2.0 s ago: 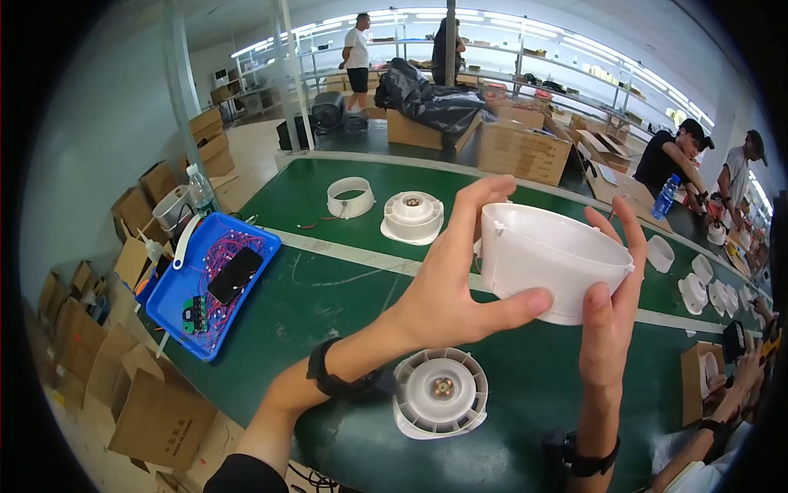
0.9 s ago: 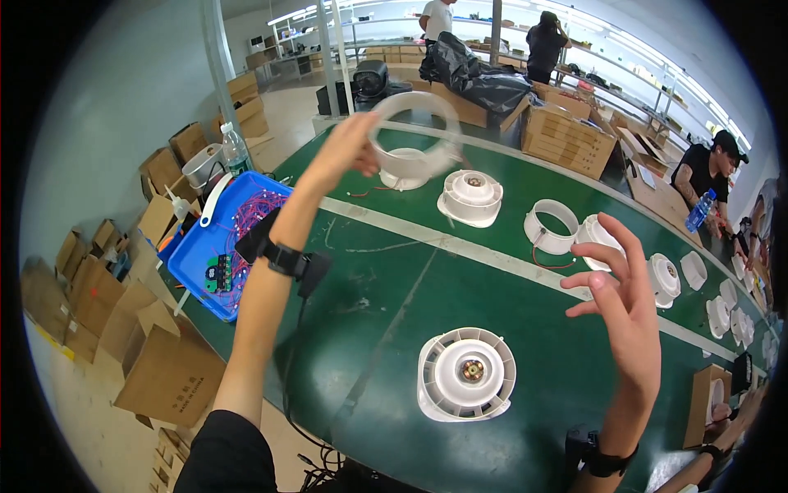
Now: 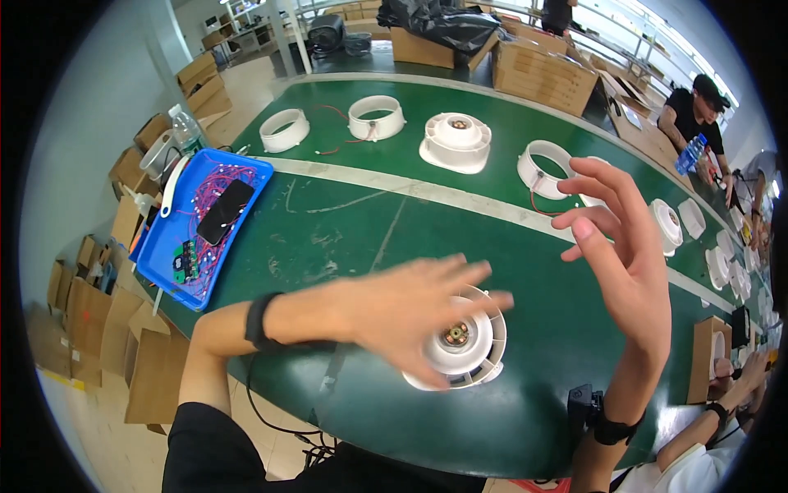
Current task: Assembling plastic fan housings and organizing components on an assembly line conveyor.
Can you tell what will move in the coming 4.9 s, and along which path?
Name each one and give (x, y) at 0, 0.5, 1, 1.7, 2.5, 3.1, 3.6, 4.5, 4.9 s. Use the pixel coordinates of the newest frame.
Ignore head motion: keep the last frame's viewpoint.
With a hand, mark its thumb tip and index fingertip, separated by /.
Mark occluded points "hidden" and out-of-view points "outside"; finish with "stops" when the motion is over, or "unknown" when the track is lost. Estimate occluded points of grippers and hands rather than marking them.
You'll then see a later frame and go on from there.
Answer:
white fan housing: (461, 338) (364, 117) (301, 118) (308, 124) (290, 144) stops
left hand: (440, 373)/(501, 301) (365, 105)/(357, 83) (313, 97)/(285, 105) (331, 131)/(316, 107) (279, 358)/(285, 332) (294, 345)/(288, 334) (250, 399)/(244, 389) outside outside
right hand: (578, 222)/(577, 164) (602, 222)/(602, 169) (580, 228)/(577, 182) (560, 236)/(553, 186) (527, 258)/(515, 228) (336, 409)/(330, 403) (259, 406)/(262, 408) (220, 383)/(227, 375) (140, 447)/(146, 449)

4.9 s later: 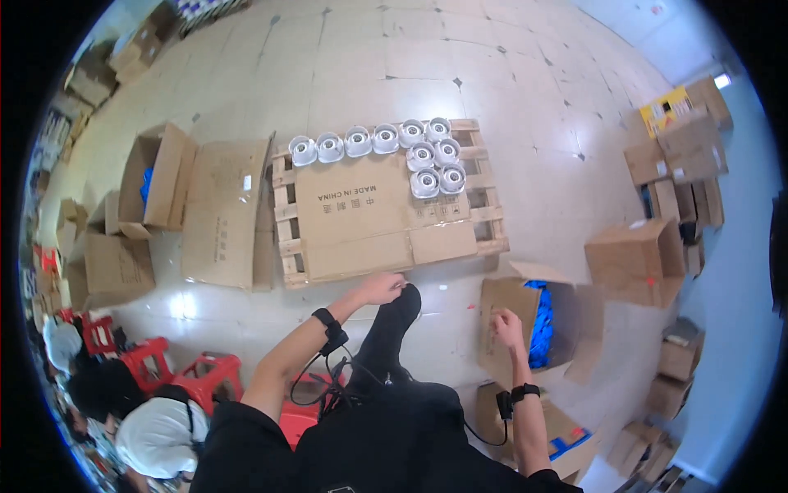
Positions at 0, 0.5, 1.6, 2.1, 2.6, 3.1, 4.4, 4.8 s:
pair of white fan housings: (422, 170) (422, 170) (410, 172) (404, 182) (385, 260) (356, 428) outside outside
pair of white fan housings: (449, 166) (449, 166) (436, 168) (446, 167) (453, 189) (292, 351) outside outside
left hand: (392, 290)/(395, 286) (363, 267)/(361, 267) (406, 179)/(408, 173) (399, 187)/(401, 186) (389, 266)/(382, 259) (374, 422)/(362, 425) outside outside
right hand: (491, 314)/(486, 313) (494, 204)/(490, 204) (440, 169)/(439, 169) (452, 169)/(450, 169) (445, 192)/(436, 181) (304, 340)/(286, 339) outside outside

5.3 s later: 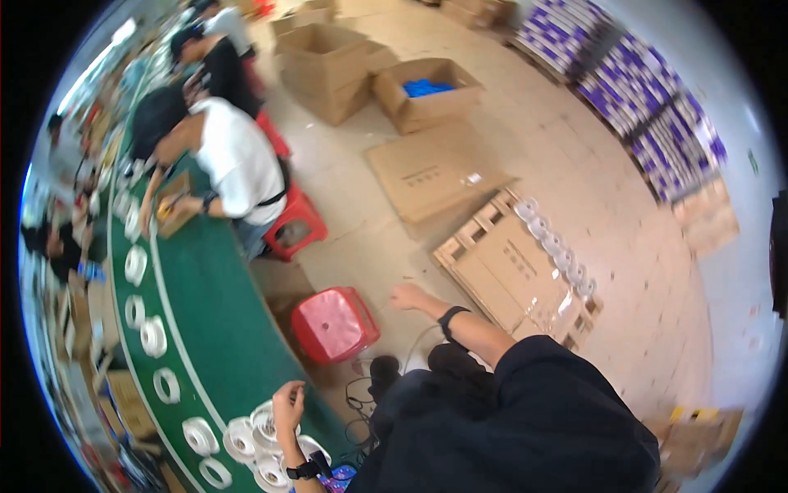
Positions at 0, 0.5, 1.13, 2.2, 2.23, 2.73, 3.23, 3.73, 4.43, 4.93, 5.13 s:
pair of white fan housings: (547, 237) (547, 237) (547, 237) (548, 252) (548, 251) (543, 253) (533, 268) (530, 275) (510, 284) (394, 377) (346, 377)
pair of white fan housings: (579, 279) (579, 279) (579, 279) (579, 279) (579, 278) (575, 279) (571, 285) (567, 292) (557, 247) (388, 288) (331, 294)
left hand: (301, 388)/(302, 383) (364, 341)/(365, 343) (509, 262)/(508, 265) (555, 254)/(548, 245) (555, 254)/(548, 245) (548, 253)/(544, 250) (534, 267)/(532, 266) (531, 275)/(530, 275) (511, 296)/(508, 287) (400, 399)/(398, 400) (353, 395)/(350, 395)
right hand: (394, 304)/(397, 304) (541, 362)/(536, 366) (590, 339)/(586, 342) (574, 282)/(576, 290) (573, 281)/(575, 290) (572, 284)/(574, 289) (569, 291)/(570, 295) (567, 299)/(569, 296) (536, 241)/(526, 236) (399, 285)/(380, 283) (346, 290)/(334, 287)

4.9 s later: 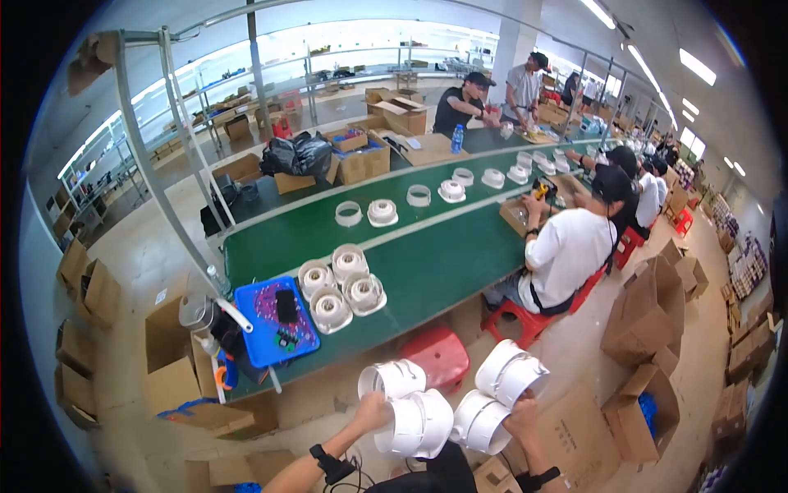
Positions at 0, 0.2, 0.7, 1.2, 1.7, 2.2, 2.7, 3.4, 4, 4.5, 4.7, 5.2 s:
pair of white fan housings: (406, 407) (411, 360) (414, 264) (392, 274) (390, 277) (406, 273) stops
pair of white fan housings: (499, 397) (485, 356) (473, 286) (420, 258) (420, 243) (435, 257) stops
left hand: (387, 408)/(385, 407) (398, 369)/(396, 367) (416, 275)/(416, 276) (391, 285)/(392, 286) (383, 287)/(380, 284) (393, 261)/(392, 251) (472, 405)/(469, 403) (539, 457)/(535, 454) (571, 432)/(567, 430) (568, 440)/(564, 438) (558, 427)/(554, 424) (564, 444)/(560, 442)
right hand: (499, 407)/(502, 391) (489, 369)/(491, 359) (480, 297)/(476, 289) (426, 263)/(428, 265) (439, 280)/(437, 273) outside outside outside outside outside outside outside

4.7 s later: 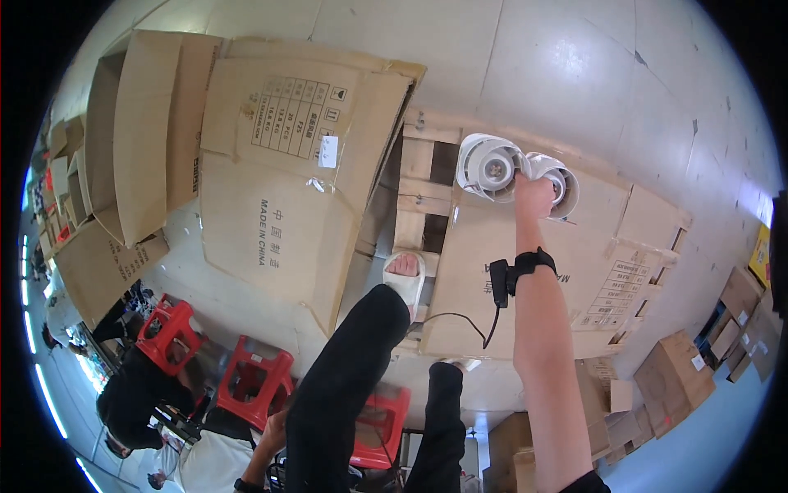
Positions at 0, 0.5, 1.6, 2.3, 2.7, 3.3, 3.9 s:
white fan housing: (549, 186) (553, 185) outside outside outside outside outside
white fan housing: (491, 168) (497, 204) outside outside outside outside (560, 473)
left hand: (293, 416)/(294, 411) (300, 422)/(303, 418) (402, 475)/(403, 472) (449, 483)/(452, 477) (399, 486)/(401, 480) (412, 456)/(416, 448) (416, 483)/(417, 475)
right hand: (520, 177)/(532, 186) (526, 204)/(535, 201) outside outside outside outside (597, 460)/(605, 458)

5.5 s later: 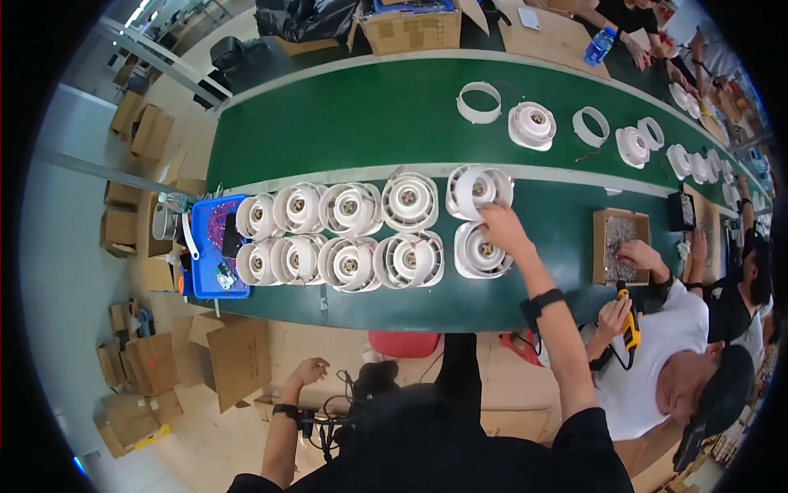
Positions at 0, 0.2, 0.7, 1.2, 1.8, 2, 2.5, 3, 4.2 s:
white fan housing: (480, 194) (473, 191) (475, 192) (478, 203) (460, 159) (428, 138) (379, 100) stops
white plastic ring with wire: (481, 191) (491, 194) (523, 200) (564, 204) (578, 178) (616, 177) (433, 144) (318, 132) (343, 111)
white plastic ring with wire: (485, 251) (483, 252) (483, 252) (483, 252) (483, 252) (483, 252) (483, 252) (483, 252) (567, 336)
left hand: (319, 368)/(324, 367) (334, 338)/(337, 336) (471, 181)/(471, 179) (466, 179)/(468, 179) (443, 140)/(455, 138) (403, 129)/(410, 126) (403, 124)/(403, 126) (312, 130)/(304, 134) (481, 229)/(481, 228)
right hand: (487, 230)/(487, 220) (484, 234)/(486, 219) (553, 217)/(549, 208) (596, 225)/(581, 238) (602, 207)/(594, 218) (632, 213)/(625, 223) (437, 189)/(432, 182) (494, 228)/(501, 213) (576, 301)/(575, 289)

